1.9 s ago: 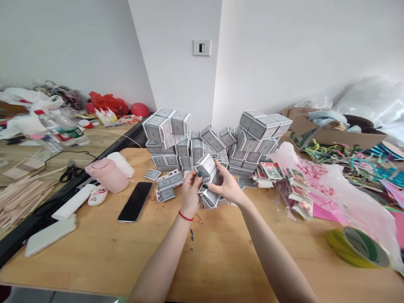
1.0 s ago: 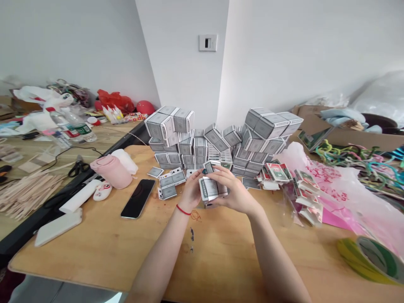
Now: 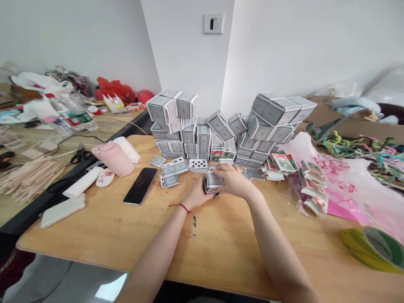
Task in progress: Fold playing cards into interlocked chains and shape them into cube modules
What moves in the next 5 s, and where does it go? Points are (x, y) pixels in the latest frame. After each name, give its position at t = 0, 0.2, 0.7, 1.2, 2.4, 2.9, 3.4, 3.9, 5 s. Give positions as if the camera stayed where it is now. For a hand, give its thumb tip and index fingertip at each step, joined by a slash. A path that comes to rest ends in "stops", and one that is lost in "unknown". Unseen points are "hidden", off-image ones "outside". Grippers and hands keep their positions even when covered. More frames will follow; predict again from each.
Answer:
playing-card cube module: (216, 178) (215, 179) (215, 179) (214, 178) (215, 177) (214, 179) (214, 179) (220, 175) (220, 170)
interlocked folded card chain: (211, 191) (212, 191) (212, 191) (212, 191) (213, 190) (213, 192) (213, 191) (219, 191) (220, 185)
left hand: (217, 196)/(212, 177) (216, 196)/(212, 177) (214, 195)/(212, 176) (214, 195)/(214, 177) (214, 195)/(213, 175) (214, 195)/(212, 177) (213, 191)/(212, 175) (212, 186)/(211, 175) (212, 186)/(211, 183)
right hand: (218, 190)/(211, 172) (218, 190)/(211, 173) (217, 187)/(209, 172) (218, 186)/(208, 172) (217, 184)/(209, 170) (217, 188)/(209, 174) (216, 188)/(208, 174) (233, 180)/(233, 167) (231, 182)/(226, 170)

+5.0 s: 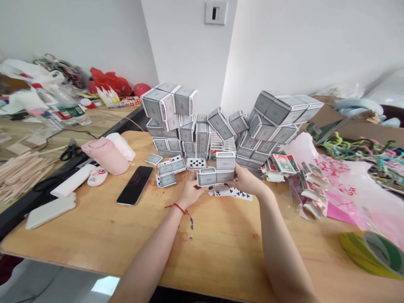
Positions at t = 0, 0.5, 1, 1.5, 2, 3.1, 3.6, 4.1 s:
left hand: (210, 187)/(210, 184) (209, 184)/(210, 182) (208, 183)/(209, 183) (207, 182)/(208, 181) (207, 183)/(207, 185) (206, 182)/(206, 185) (206, 183)/(207, 183) (209, 188)/(205, 169)
right hand: (230, 183)/(225, 170) (228, 184)/(226, 177) (227, 184)/(226, 175) (228, 184)/(225, 176) (226, 184)/(226, 177) (233, 182)/(237, 187) (233, 183)/(237, 187) (229, 182)/(242, 163)

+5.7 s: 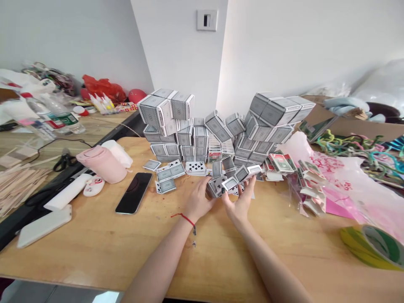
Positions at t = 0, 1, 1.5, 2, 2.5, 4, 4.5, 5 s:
playing-card cube module: (222, 173) (224, 170) (223, 171) (216, 170) (214, 172) stops
interlocked folded card chain: (232, 182) (229, 180) (227, 178) (223, 180) stops
left hand: (216, 195)/(212, 179) (212, 193)/(213, 179) (210, 194)/(212, 177) (210, 187)/(210, 177) (210, 185)/(209, 179) stops
right hand: (225, 192)/(254, 176) (220, 192)/(246, 175) (217, 193)/(241, 173) (213, 197)/(237, 171) (222, 187)/(232, 172) (219, 189)/(224, 175) stops

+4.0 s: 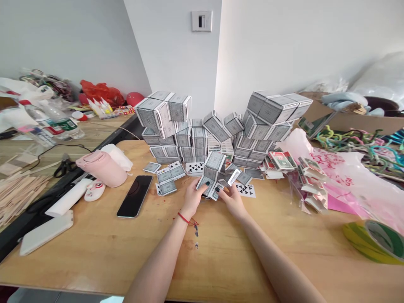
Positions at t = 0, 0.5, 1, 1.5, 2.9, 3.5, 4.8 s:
left hand: (208, 185)/(209, 178) (208, 185)/(209, 179) (208, 185)/(210, 180) (209, 185)/(210, 178) (209, 188)/(211, 187) (209, 188)/(212, 189) (209, 187)/(212, 175)

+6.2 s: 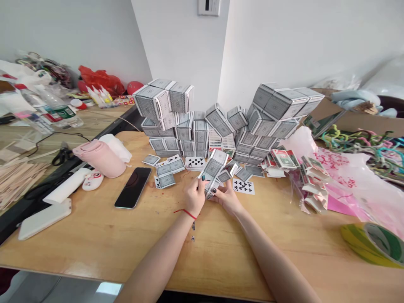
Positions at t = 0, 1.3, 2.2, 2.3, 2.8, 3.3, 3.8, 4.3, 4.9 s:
playing-card cube module: (213, 172) (219, 174) (213, 178) (212, 179) (211, 187) (211, 187) (212, 188) stops
left hand: (202, 180)/(208, 184) (219, 193)/(213, 180) (207, 180)/(204, 174) (208, 180)/(205, 176) (210, 182)/(207, 185) (207, 180)/(208, 184) (207, 180)/(210, 181) (206, 180)/(207, 167) (205, 181)/(211, 175)
right hand: (214, 189)/(219, 176) (229, 183)/(233, 168) (221, 187)/(230, 168) (222, 187)/(231, 169) (223, 186)/(231, 169) (225, 189)/(227, 169) (220, 189)/(225, 170) (222, 189)/(228, 170) (221, 190)/(228, 175)

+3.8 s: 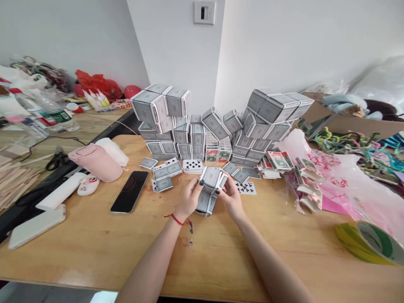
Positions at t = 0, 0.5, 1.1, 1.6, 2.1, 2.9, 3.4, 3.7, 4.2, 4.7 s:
interlocked folded card chain: (222, 181) (222, 181) (221, 182) (220, 181) (219, 182) (219, 180) (218, 180) (214, 177) (209, 179) (209, 179)
left hand: (204, 183)/(207, 184) (203, 182)/(204, 169) (202, 183)/(208, 177) (206, 185)/(210, 177) (207, 185)/(211, 174) (205, 182)/(207, 170) (211, 186)/(207, 170) (201, 180)/(198, 166) (211, 191)/(194, 169) (211, 190)/(199, 171)
right hand: (217, 191)/(222, 172) (219, 191)/(225, 172) (218, 192)/(225, 177) (217, 192)/(222, 175) (216, 194)/(223, 176) (222, 191)/(220, 173) (221, 190)/(223, 173) (223, 185)/(223, 172) (219, 187)/(219, 176) (219, 187)/(219, 176)

